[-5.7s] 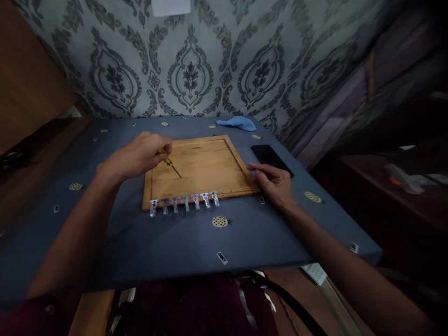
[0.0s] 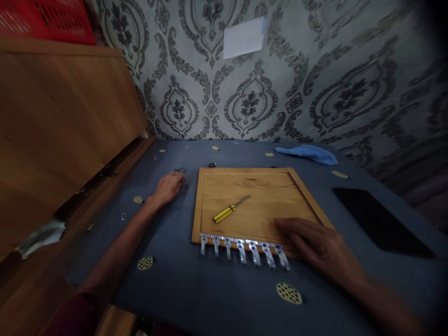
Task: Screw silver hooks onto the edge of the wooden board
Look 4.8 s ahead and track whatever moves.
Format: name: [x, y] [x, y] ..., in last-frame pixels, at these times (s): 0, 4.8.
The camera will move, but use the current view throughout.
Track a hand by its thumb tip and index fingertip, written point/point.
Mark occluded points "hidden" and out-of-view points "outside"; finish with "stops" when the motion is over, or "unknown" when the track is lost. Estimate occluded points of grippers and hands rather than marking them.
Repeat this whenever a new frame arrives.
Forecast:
left hand: [187, 186]/[185, 179] [194, 184]/[193, 187]
right hand: [290, 229]/[274, 223] [280, 231]/[269, 225]

